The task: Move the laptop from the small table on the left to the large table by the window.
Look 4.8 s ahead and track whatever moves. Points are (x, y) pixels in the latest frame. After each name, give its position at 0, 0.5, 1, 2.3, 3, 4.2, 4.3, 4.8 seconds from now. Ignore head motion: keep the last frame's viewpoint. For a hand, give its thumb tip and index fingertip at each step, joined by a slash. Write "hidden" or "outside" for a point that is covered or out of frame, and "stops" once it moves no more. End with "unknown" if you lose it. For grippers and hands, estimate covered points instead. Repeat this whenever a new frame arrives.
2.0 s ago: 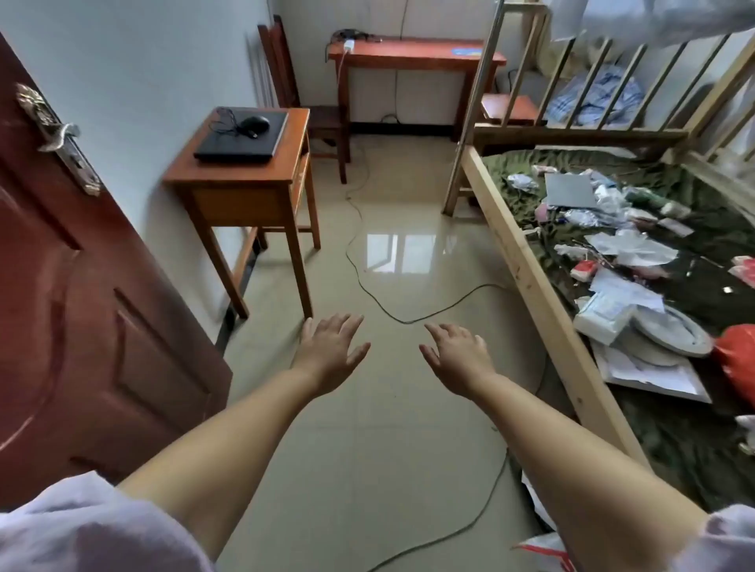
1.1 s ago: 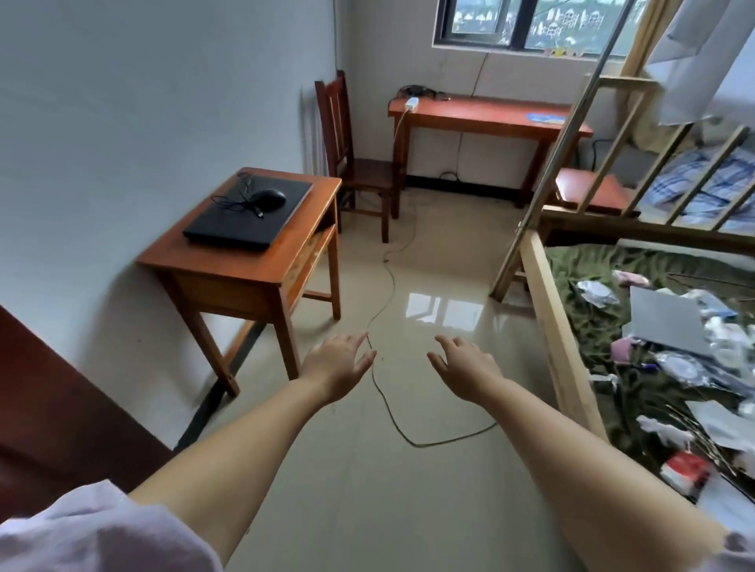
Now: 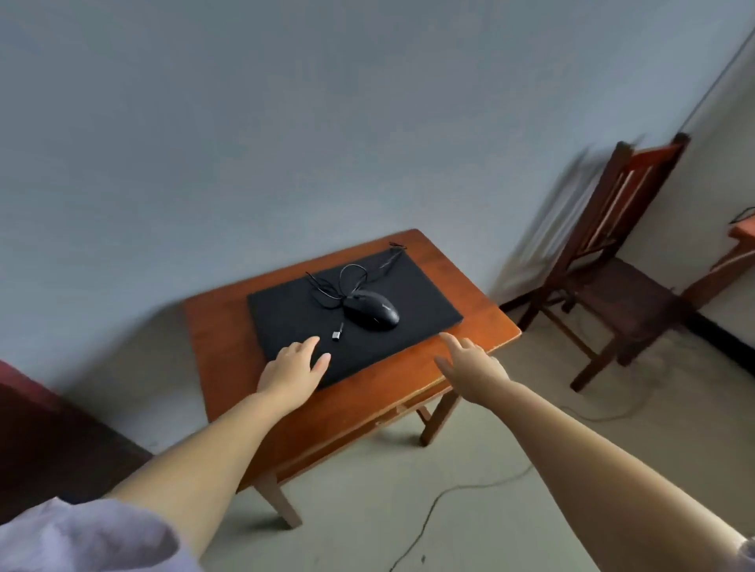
black laptop: (352, 316) (352, 316) (355, 325) (656, 361) outside outside outside outside
black wired mouse: (372, 309) (372, 309) (370, 317) (680, 367) outside outside outside outside
mouse cable USB plug: (337, 334) (337, 334) (334, 344) (624, 339) outside outside outside outside
left hand: (325, 352)/(315, 335) (284, 315)/(260, 310) (269, 318)/(251, 351) (597, 279)/(564, 295) outside outside outside outside
right hand: (435, 352)/(441, 331) (412, 283)/(417, 271) (410, 268)/(426, 282) outside outside outside outside outside

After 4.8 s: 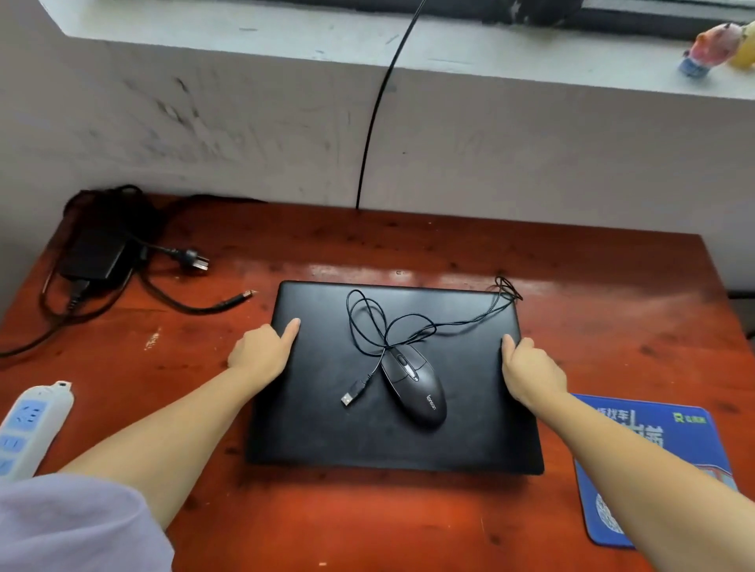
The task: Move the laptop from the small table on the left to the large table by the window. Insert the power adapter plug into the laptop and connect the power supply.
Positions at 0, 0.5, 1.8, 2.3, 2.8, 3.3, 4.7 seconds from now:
black laptop: (396, 375) (396, 376) (383, 376) (373, 385) (360, 380) (360, 366) (334, 346)
black wired mouse: (414, 384) (412, 388) hidden hidden (324, 342) stops
black charging cable with barrel connector: (236, 300) (236, 300) (240, 297) (251, 303) (249, 306) (259, 278) (262, 267)
mouse cable USB plug: (352, 395) (351, 398) (268, 370) stops
left hand: (293, 319)/(266, 342) (290, 324)/(261, 336) (239, 299)/(237, 289) (248, 303)/(258, 303) (245, 304)/(259, 305) (254, 275)/(271, 276) (256, 264)/(275, 267)
right hand: (507, 337)/(523, 356) (505, 328)/(518, 338) (288, 286)/(307, 283) (279, 274)/(291, 295) (268, 257)/(295, 284) (291, 230)/(300, 263) (290, 216)/(290, 248)

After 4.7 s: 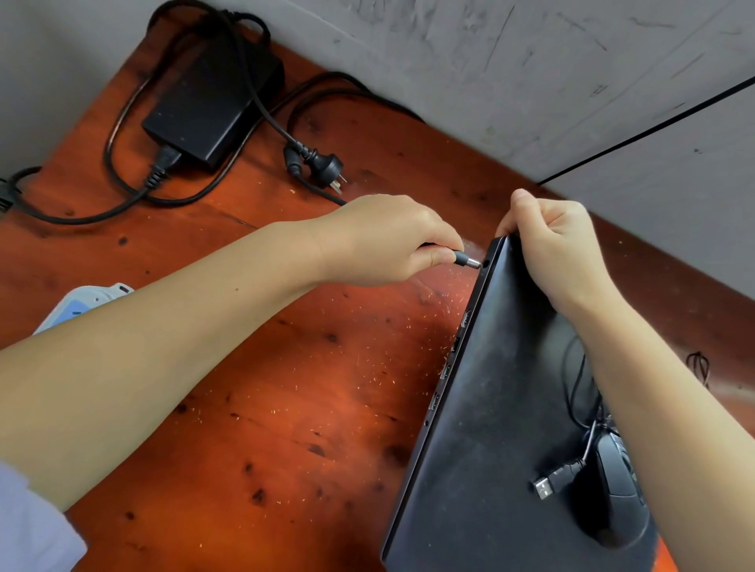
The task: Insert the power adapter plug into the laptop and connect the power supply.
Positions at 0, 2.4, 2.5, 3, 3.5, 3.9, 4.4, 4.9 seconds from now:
black laptop: (537, 425) (527, 422) (517, 418) (513, 397) (459, 401) stops
black charging cable with barrel connector: (462, 259) (472, 259) (461, 260) (393, 264) (393, 264) (393, 264) hidden hidden
black three-pin power plug with cord: (326, 170) (326, 170) (326, 170) (326, 170) (311, 152) (243, 145) (77, 289) (56, 309)
left hand: (453, 250)/(463, 255) (466, 247)/(456, 258) (460, 248)/(455, 259) (357, 280)/(377, 255) (224, 168)/(200, 107) (216, 185)/(201, 133) (89, 378)/(18, 329) (79, 382)/(24, 344)
right hand: (516, 190)/(498, 240) (500, 191)/(497, 241) (486, 195)/(490, 244) (438, 228)/(456, 261) (297, 158)/(318, 145) (231, 111)/(228, 114) (79, 269)/(50, 267) (58, 291)/(22, 297)

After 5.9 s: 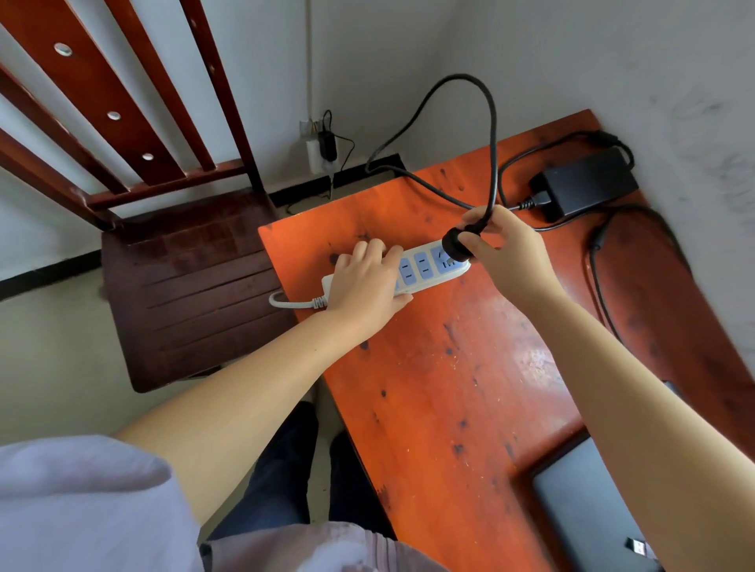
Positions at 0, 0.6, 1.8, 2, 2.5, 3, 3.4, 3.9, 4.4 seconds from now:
right hand: (467, 235)/(463, 223) (470, 246)/(465, 235) (474, 242)/(464, 232) (472, 240)/(464, 229) (460, 233)/(455, 225) (461, 243)/(458, 235) (458, 239)/(460, 236) (463, 240)/(463, 235) (465, 248)/(464, 241)

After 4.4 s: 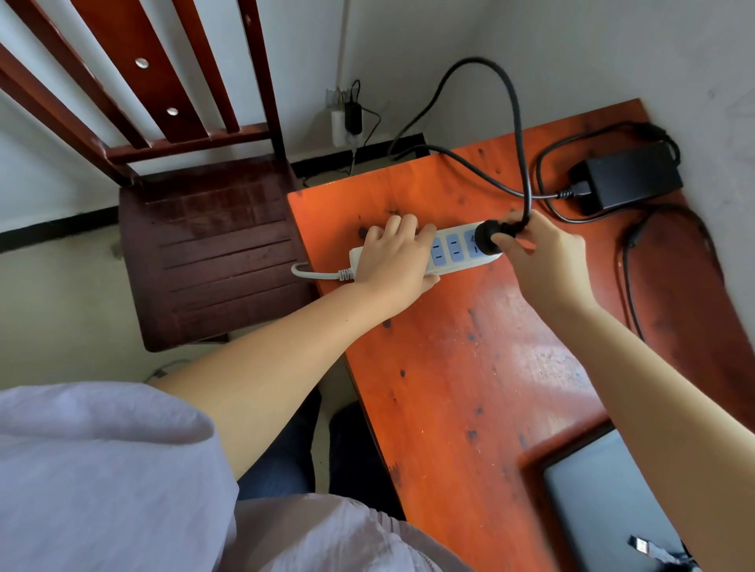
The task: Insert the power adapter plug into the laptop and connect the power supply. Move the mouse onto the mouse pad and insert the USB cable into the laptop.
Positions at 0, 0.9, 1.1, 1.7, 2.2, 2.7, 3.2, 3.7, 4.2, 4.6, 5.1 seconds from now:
black laptop: (616, 507) (616, 507) (616, 507) (616, 507) (616, 507) (616, 507) (616, 507) (616, 507) (616, 507) (616, 507) (619, 541)
mouse cable USB plug: (645, 547) (645, 547) hidden hidden hidden hidden outside outside outside outside outside
left hand: (438, 269)/(428, 219) (438, 269)/(430, 220) (438, 268)/(428, 225) (611, 399)/(619, 367) outside/(662, 554) (662, 558)/(659, 531) outside outside outside outside outside
right hand: (501, 232)/(501, 226) (487, 234)/(498, 241) (485, 234)/(495, 236) (646, 427)/(661, 410) outside outside outside outside outside outside outside

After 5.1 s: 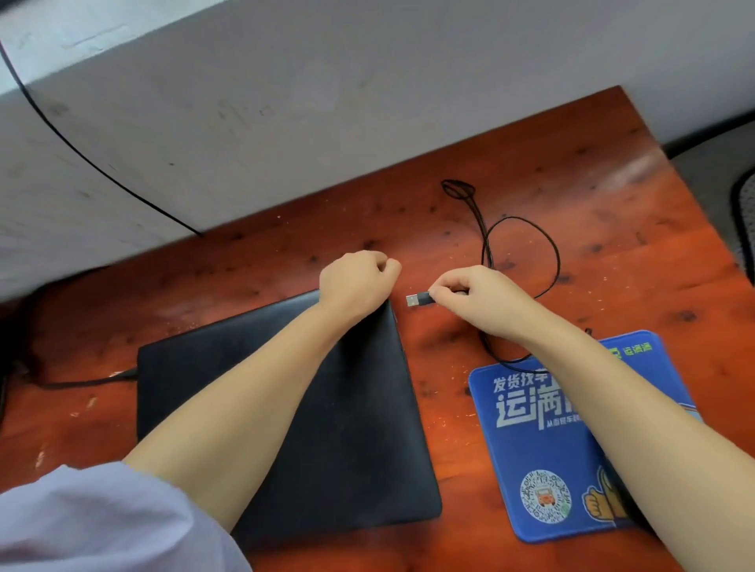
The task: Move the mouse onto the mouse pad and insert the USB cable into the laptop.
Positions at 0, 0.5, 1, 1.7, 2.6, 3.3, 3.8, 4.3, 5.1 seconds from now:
black laptop: (289, 419) (272, 431) (267, 440) (275, 430) (275, 432) (272, 430) (275, 432) (274, 428) (270, 441)
mouse cable USB plug: (420, 300) (376, 314) (367, 316) (373, 317) (377, 321) (375, 314) (374, 322) (374, 316) (361, 321)
left hand: (386, 259)/(377, 283) (345, 237)/(336, 272) (338, 233)/(329, 274) (351, 235)/(343, 275) (354, 239)/(346, 277) (346, 233)/(339, 267) (355, 239)/(343, 278) (351, 237)/(341, 271) (337, 230)/(332, 273)
right hand: (429, 286)/(425, 298) (382, 292)/(383, 316) (369, 296)/(375, 318) (369, 293)/(397, 313) (374, 298)/(403, 313) (375, 299)/(406, 320) (364, 302)/(392, 328) (368, 298)/(397, 315) (353, 301)/(374, 329)

